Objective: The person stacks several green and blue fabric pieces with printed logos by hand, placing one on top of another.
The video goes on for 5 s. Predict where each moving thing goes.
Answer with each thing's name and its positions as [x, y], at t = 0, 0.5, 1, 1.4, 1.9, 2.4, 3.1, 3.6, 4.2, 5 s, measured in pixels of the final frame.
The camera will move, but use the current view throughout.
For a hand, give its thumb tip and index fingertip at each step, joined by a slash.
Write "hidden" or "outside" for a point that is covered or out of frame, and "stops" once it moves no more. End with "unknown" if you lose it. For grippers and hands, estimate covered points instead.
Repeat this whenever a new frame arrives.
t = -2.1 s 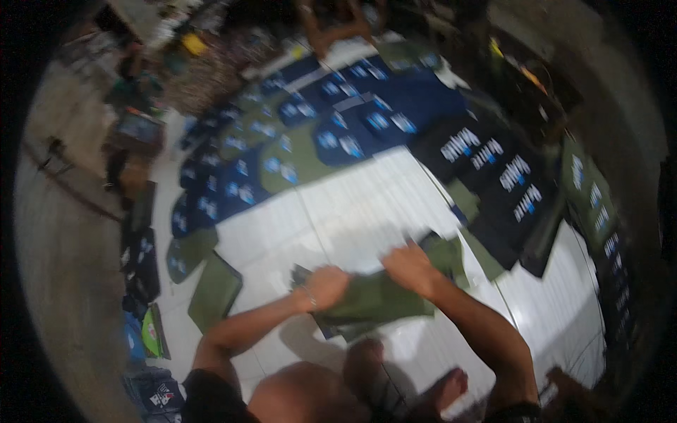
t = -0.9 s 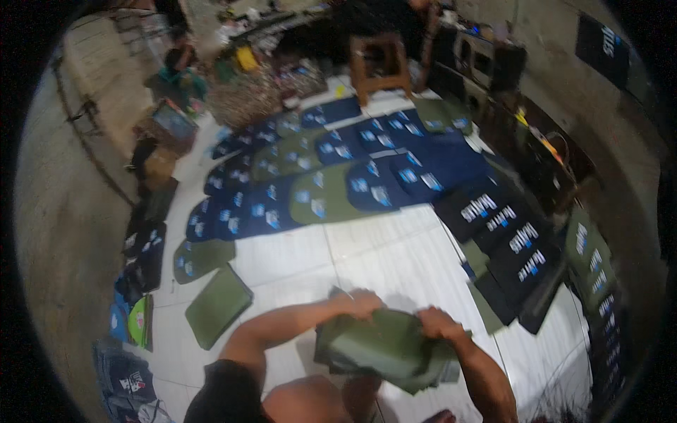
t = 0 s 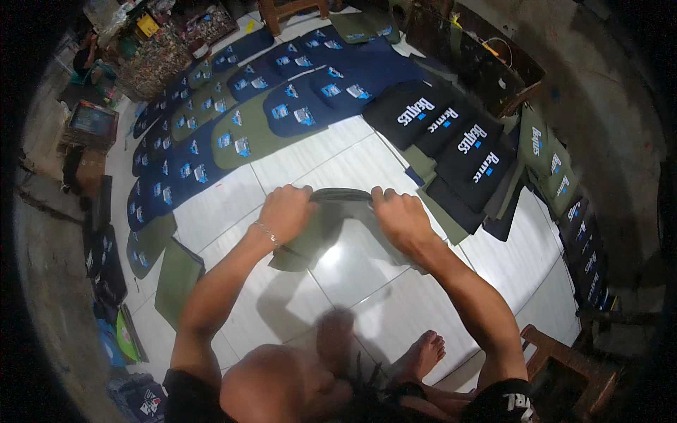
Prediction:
thick stack of green and gray printed fabric: [342, 207] [349, 214] [356, 205] [351, 216] [349, 209] [352, 211] [348, 214] [349, 209] [351, 217] [363, 241]
left hand: [313, 207]/[304, 200] [320, 213]/[319, 200] [322, 201]/[321, 193] [312, 213]/[309, 208] [304, 216]/[304, 194] [308, 220]/[306, 206] [315, 217]/[318, 199] [318, 220]/[324, 199] [326, 226]/[336, 204] [336, 269]/[339, 264]
right hand: [386, 210]/[382, 195] [391, 219]/[390, 208] [399, 216]/[399, 205] [397, 224]/[396, 215] [398, 228]/[400, 218] [397, 228]/[399, 216] [389, 227]/[386, 210] [386, 218]/[381, 204] [390, 209]/[382, 202] [401, 268]/[410, 263]

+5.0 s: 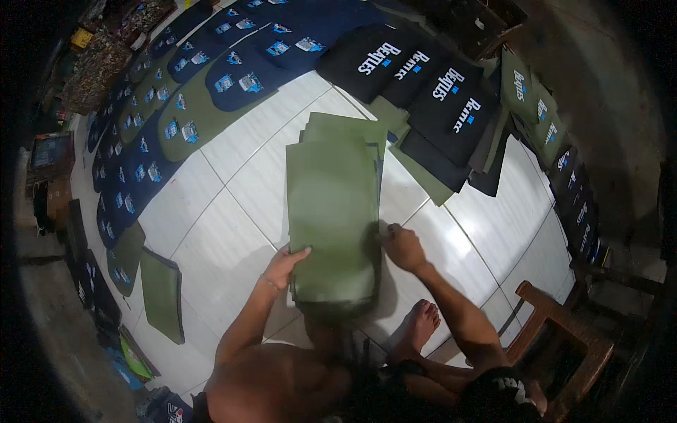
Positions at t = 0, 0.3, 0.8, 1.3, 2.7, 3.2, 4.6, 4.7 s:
thick stack of green and gray printed fabric: [334, 214] [333, 216] [332, 226] [331, 219] [309, 211] [340, 183] [316, 201] [318, 209]
left hand: [310, 250]/[313, 242] [313, 257]/[315, 248] [313, 265]/[321, 264] [306, 262]/[321, 263] [318, 256]/[318, 248] [340, 276]/[334, 253] [349, 217]/[325, 180] [349, 218]/[326, 180]
right hand: [381, 239]/[390, 231] [371, 245]/[378, 238] [371, 241]/[374, 239] [369, 256]/[363, 246] [320, 308]/[319, 273] [336, 226]/[343, 204] [277, 195]/[293, 83] [282, 196]/[299, 82]

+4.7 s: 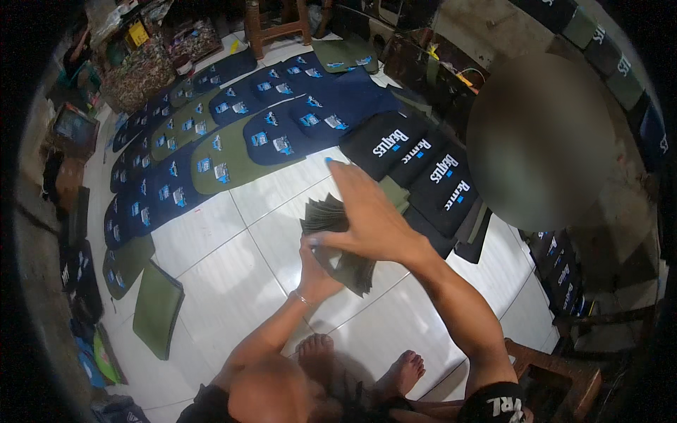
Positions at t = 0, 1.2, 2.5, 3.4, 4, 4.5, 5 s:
thick stack of green and gray printed fabric: [338, 252] [343, 299] [339, 222] [344, 237] stops
left hand: [357, 266]/[343, 235] [302, 298]/[305, 289] [308, 261]/[299, 251] [301, 250]/[299, 232] [310, 258]/[302, 240] [304, 253]/[294, 229] [304, 248]/[295, 236]
right hand: [322, 233]/[346, 158] [393, 294]/[389, 287] [366, 275]/[374, 263] [388, 262]/[402, 251] [390, 251]/[392, 239] [380, 257]/[386, 243] [389, 252]/[391, 234]

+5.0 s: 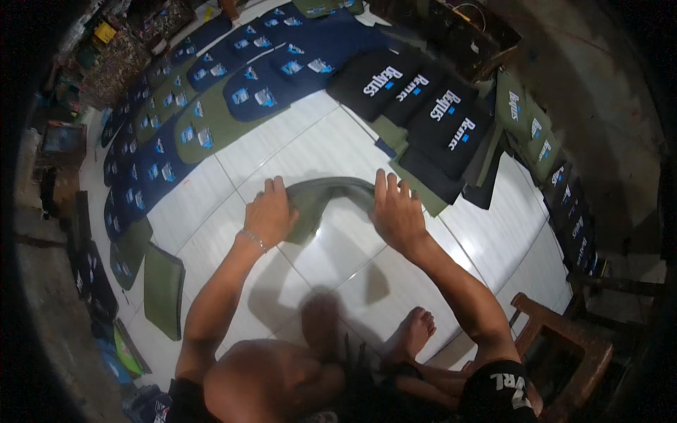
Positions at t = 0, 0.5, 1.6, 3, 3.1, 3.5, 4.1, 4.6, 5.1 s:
thick stack of green and gray printed fabric: [331, 190] [331, 192] [290, 199] [290, 202] [293, 200] [294, 208] [299, 219] [290, 197] [287, 209]
left hand: [289, 205]/[278, 193] [286, 209]/[283, 191] [263, 245]/[262, 224] [251, 216]/[243, 215] [251, 215]/[242, 213] [251, 216]/[255, 219] [259, 224]/[262, 228] [252, 221]/[251, 217] [249, 221]/[247, 215]
right hand: [384, 200]/[384, 180] [387, 205]/[387, 194] [338, 225]/[331, 218] [331, 187]/[346, 182] [336, 187]/[352, 181] [338, 189]/[346, 197] [343, 204]/[347, 205] [348, 211]/[346, 203] [342, 205]/[340, 200]

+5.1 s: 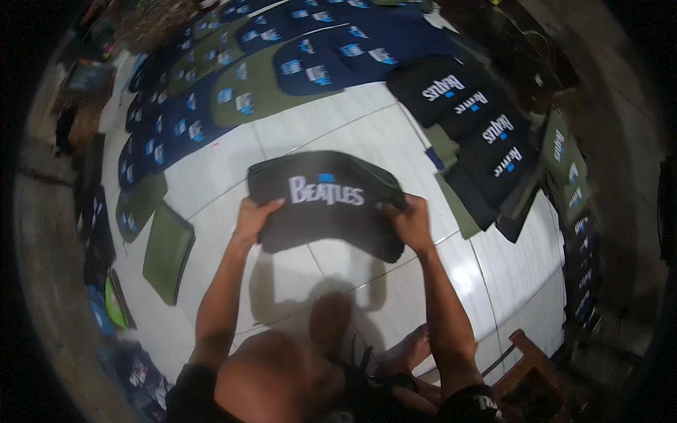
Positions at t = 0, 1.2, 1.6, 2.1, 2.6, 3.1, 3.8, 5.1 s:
thick stack of green and gray printed fabric: [327, 201] [276, 243] stops
thin bunch of gray and green Beatles fabric: [519, 206] [527, 196] [532, 194] [529, 197] [533, 269] [531, 165] [397, 225] [402, 218]
left hand: [281, 203]/[279, 196] [279, 252]/[276, 251] [340, 256]/[339, 250] [345, 271]/[345, 265] [339, 273]/[338, 266] [372, 233]/[382, 232] [360, 239]/[365, 251] [367, 256]/[372, 254]
right hand: [386, 208]/[384, 202] [523, 196]/[524, 211] [516, 190]/[518, 201] [515, 205]/[515, 207] [537, 293]/[536, 287] [558, 183]/[553, 175] [432, 253]/[432, 247] [435, 242]/[430, 237]

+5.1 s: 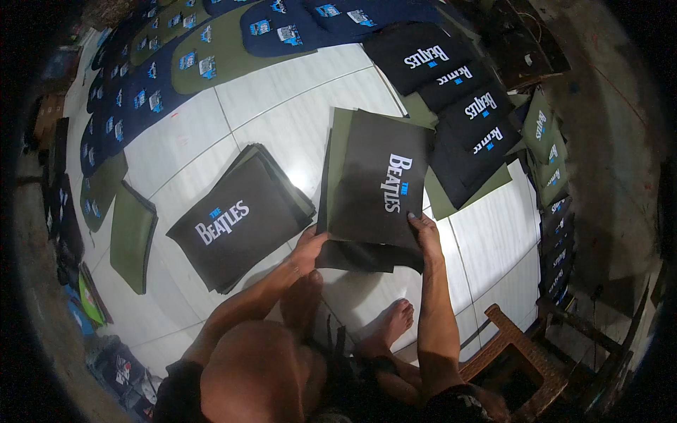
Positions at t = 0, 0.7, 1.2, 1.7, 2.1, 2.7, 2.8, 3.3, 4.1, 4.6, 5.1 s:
thin bunch of gray and green Beatles fabric: [377, 190] [378, 195] [367, 203] [372, 205] [362, 200] [354, 196] [353, 197] [351, 196] [334, 202] [321, 191] [321, 191]
black Beatles fabric pieces: [475, 159] [475, 159] [475, 159] [475, 159] [475, 159] [468, 152] [467, 151] [471, 180] [392, 196] [370, 198] [369, 196]
left hand: [336, 230]/[341, 227] [326, 218]/[325, 236] [323, 220]/[332, 231] [319, 219]/[332, 228] [315, 219]/[321, 224] [317, 223]/[318, 218] [315, 223]/[317, 219] [312, 224]/[312, 222] [310, 207]/[328, 210] [320, 213]/[333, 218] [321, 218]/[331, 222]
right hand: [408, 215]/[403, 210] [414, 222]/[412, 213] [402, 239]/[397, 230] [400, 242]/[394, 236] [403, 227]/[405, 219] [477, 169]/[481, 182] [475, 167]/[478, 180] [477, 216]/[475, 212] [410, 240]/[404, 222] [397, 228]/[389, 211] [404, 222]/[409, 211]

